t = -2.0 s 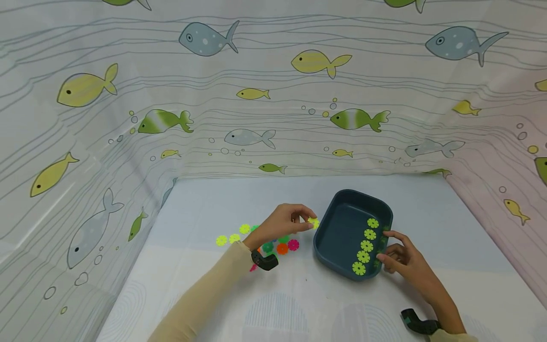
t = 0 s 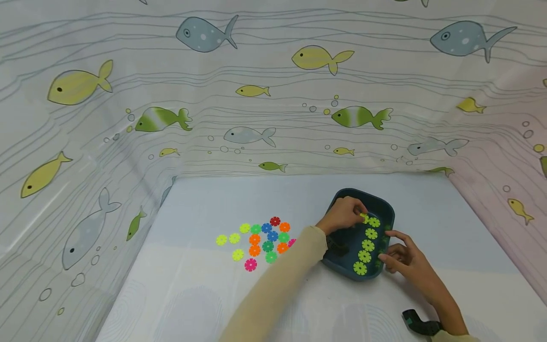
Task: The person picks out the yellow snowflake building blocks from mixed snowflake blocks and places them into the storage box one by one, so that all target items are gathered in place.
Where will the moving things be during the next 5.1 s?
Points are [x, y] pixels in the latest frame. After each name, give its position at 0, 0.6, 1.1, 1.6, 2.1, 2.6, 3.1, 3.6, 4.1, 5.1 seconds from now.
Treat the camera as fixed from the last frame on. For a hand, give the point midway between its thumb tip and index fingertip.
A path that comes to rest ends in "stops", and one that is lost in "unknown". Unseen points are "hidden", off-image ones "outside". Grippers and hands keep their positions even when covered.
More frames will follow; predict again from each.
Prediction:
left hand: [363, 217] [363, 216] [364, 217] [361, 216] [360, 213] [352, 222] [316, 235] [285, 236] [255, 236] [223, 236]

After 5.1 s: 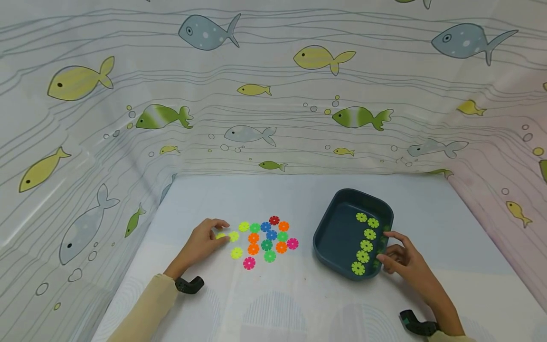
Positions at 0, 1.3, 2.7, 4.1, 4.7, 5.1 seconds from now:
yellow snowflake block: [220, 237] [217, 238] [250, 229] [293, 227] [316, 227] [335, 227]
left hand: [222, 234] [214, 238] [244, 230] [288, 228] [312, 229] [331, 229]

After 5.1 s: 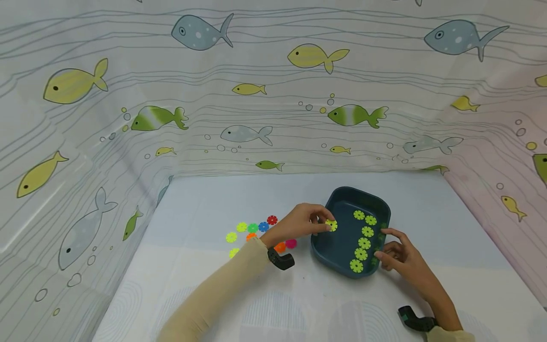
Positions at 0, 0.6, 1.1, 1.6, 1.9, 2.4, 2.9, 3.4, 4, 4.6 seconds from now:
yellow snowflake block: [332, 225] [351, 223] [360, 223] [354, 226] stops
left hand: [328, 227] [347, 224] [358, 223] [353, 227] [353, 227] [353, 227] [359, 222] [352, 218] [322, 221] [283, 223]

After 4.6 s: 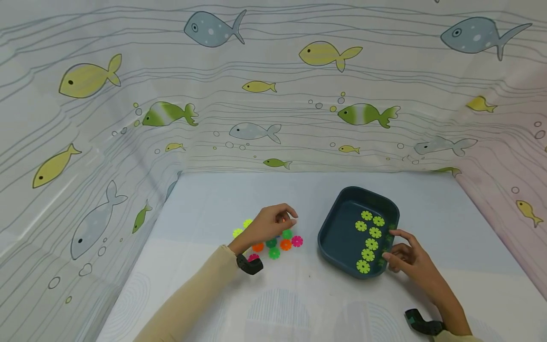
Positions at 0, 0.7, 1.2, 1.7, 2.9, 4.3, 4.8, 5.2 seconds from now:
yellow snowflake block: [242, 250] [242, 250] [242, 250] [242, 248] [240, 248] [254, 235] [264, 230] [274, 227]
left hand: [291, 222] [261, 229] [244, 240] [240, 249] [234, 249] [250, 236] [260, 231] [268, 227]

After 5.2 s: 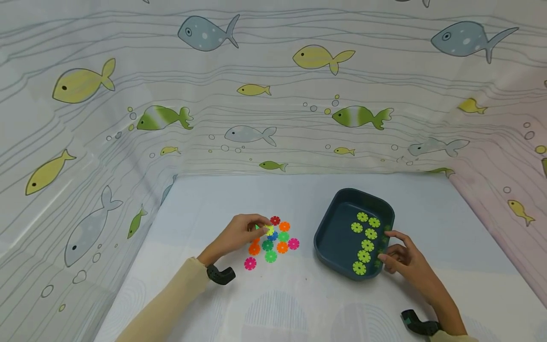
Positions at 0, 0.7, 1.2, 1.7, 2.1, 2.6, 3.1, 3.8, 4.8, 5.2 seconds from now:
yellow snowflake block: [270, 230] [285, 228] [298, 227] [318, 229] [334, 230] [348, 233] [355, 233] [358, 236] stops
left hand: [264, 230] [280, 230] [294, 228] [313, 231] [329, 231] [344, 234] [353, 233] [355, 236] [353, 237] [356, 233]

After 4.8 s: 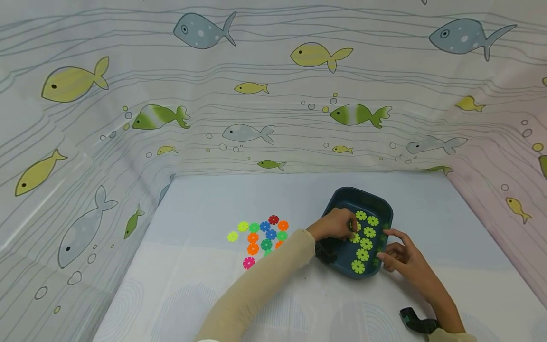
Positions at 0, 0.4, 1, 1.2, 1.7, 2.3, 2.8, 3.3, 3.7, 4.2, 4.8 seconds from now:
left hand: [352, 236] [355, 232] [331, 225] [319, 224] [288, 223] [252, 226] [234, 232] [229, 237] [227, 238] [229, 234] [235, 231]

